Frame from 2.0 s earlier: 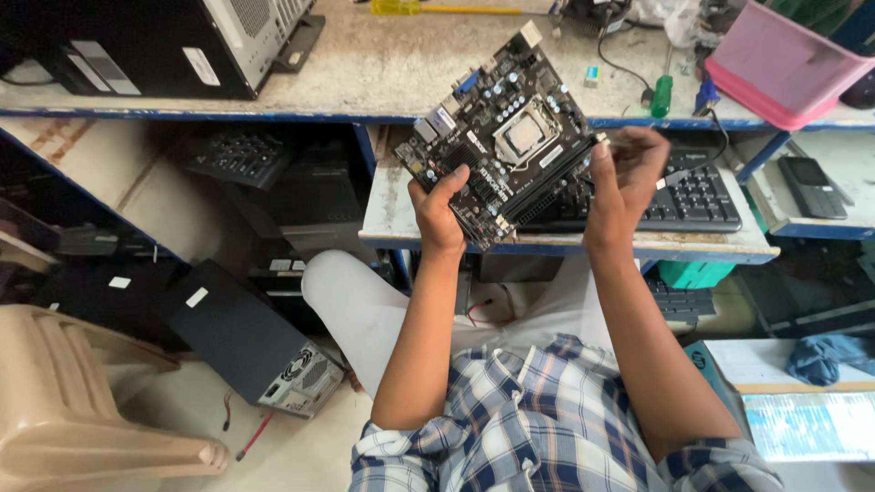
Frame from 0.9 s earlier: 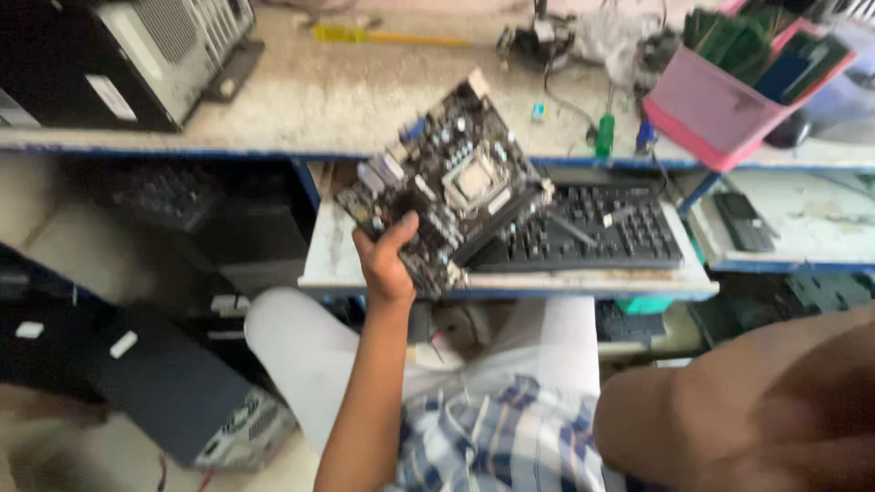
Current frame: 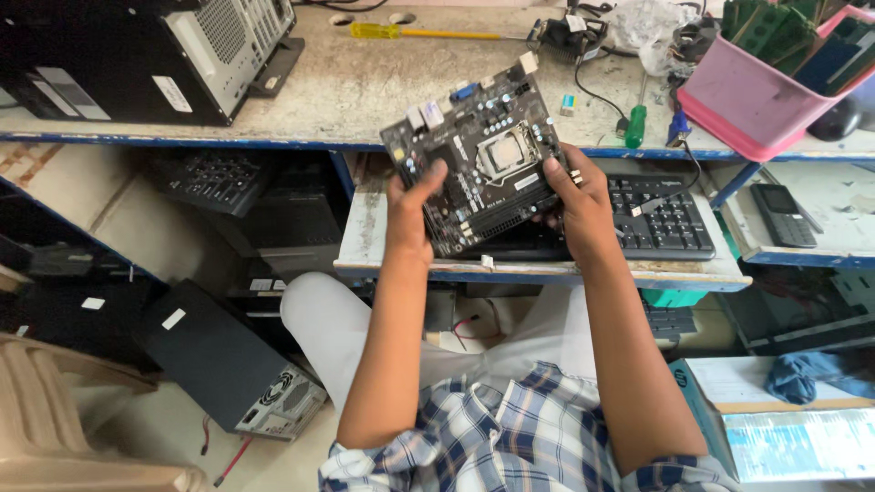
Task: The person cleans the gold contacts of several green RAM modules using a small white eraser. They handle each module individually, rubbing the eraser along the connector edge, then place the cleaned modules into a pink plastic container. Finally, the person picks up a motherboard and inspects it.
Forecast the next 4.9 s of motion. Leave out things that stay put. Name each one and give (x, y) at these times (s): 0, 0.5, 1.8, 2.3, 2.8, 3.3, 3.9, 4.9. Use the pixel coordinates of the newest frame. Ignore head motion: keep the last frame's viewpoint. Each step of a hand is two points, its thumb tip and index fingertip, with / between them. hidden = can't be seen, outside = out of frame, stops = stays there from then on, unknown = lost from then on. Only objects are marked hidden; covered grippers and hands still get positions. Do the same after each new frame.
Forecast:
black motherboard: (479, 157) (497, 130) stops
left hand: (436, 167)/(440, 157) (454, 171)/(444, 155) (456, 177)/(442, 155) (467, 182)/(443, 159) (451, 179)/(441, 158) (459, 183)/(445, 159) (452, 180)/(443, 161) (469, 190)/(444, 163)
right hand: (550, 164)/(541, 152) (580, 156)/(552, 144) (598, 158)/(559, 138) (596, 159)/(556, 140) (598, 159)/(561, 134) stops

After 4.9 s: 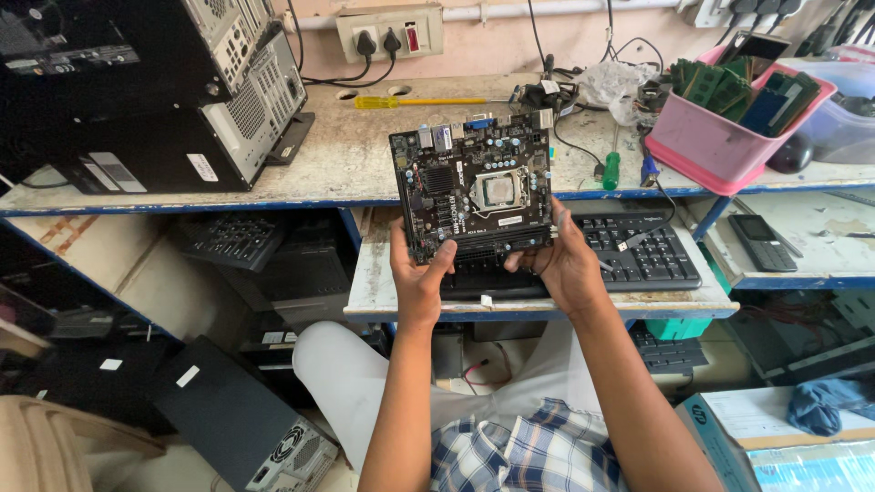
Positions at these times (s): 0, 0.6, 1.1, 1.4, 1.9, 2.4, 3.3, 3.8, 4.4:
black motherboard: (473, 187) (475, 187) (473, 186) (486, 163) (450, 186) (425, 199) (442, 200) (446, 206) (460, 214)
small eraser in blue-yellow sleeve: (551, 153) (551, 153) (551, 153) (551, 153) (551, 153) (545, 166) (441, 242) (450, 242) (448, 255)
left hand: (451, 242)/(428, 221) (454, 243)/(430, 219) (447, 240)/(420, 214) (466, 243)/(447, 206) (440, 234)/(438, 226) (411, 230)/(412, 218) (420, 220)/(430, 223) (421, 219)/(433, 232) (411, 221)/(446, 225)
right hand: (569, 209)/(529, 189) (554, 214)/(533, 190) (541, 222)/(524, 202) (524, 240)/(524, 196) (529, 220)/(522, 220) (556, 169)/(542, 157) (456, 250)/(452, 241) (459, 249)/(456, 242) (461, 260)/(454, 251)

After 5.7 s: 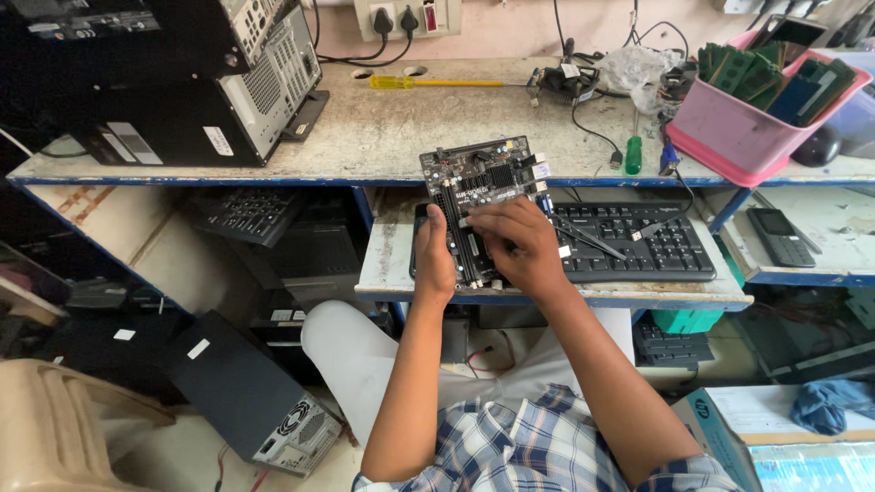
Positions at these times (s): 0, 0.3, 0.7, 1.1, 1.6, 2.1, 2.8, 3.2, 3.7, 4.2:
black motherboard: (487, 202) (490, 202) (485, 203) (487, 205) (492, 208) (492, 207) (492, 209) (493, 211) (486, 200) (467, 189)
small eraser in blue-yellow sleeve: (465, 221) (465, 214) (458, 198) (467, 225) (481, 266) (483, 274) (483, 259) (553, 188) (583, 155) (586, 156)
metal tweezers: (591, 241) (591, 241) (591, 241) (591, 241) (591, 241) (591, 241) (591, 241) (595, 233) (601, 224) (607, 214)
left hand: (430, 209)/(465, 218) (430, 208)/(467, 211) (430, 206)/(465, 220) (430, 206)/(467, 218) (430, 205)/(466, 216) (433, 204)/(465, 223) (432, 206)/(466, 221) (436, 206)/(457, 238) (422, 211)/(459, 214) (402, 214)/(432, 193)
right hand: (483, 233)/(471, 220) (484, 221)/(471, 212) (487, 211)/(461, 198) (495, 240)/(469, 225) (509, 278)/(482, 268) (512, 286)/(487, 277) (502, 275)/(475, 267) (565, 199)/(561, 194) (593, 173)/(591, 163) (598, 204)/(597, 199)

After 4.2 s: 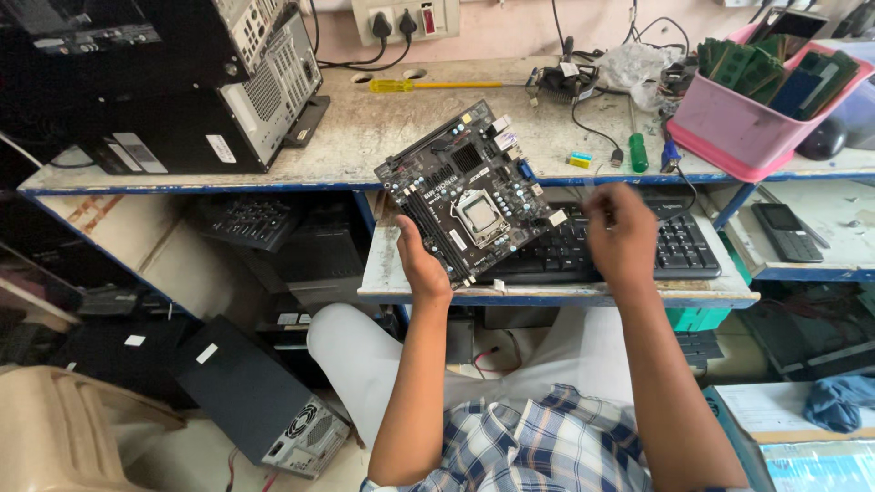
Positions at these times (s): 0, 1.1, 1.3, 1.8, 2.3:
black motherboard: (465, 193) (468, 192) (467, 192) (467, 192) (482, 204)
metal tweezers: (604, 216) (537, 265) (526, 263) (501, 273) (520, 267)
left hand: (400, 219)/(430, 197) (400, 217)/(434, 200) (400, 216)/(435, 201) (400, 216)/(435, 199) (416, 213)/(452, 204)
right hand: (595, 205)/(595, 201) (493, 267)/(484, 254) (489, 278)/(480, 266) (499, 276)/(494, 284) (493, 269)/(515, 263)

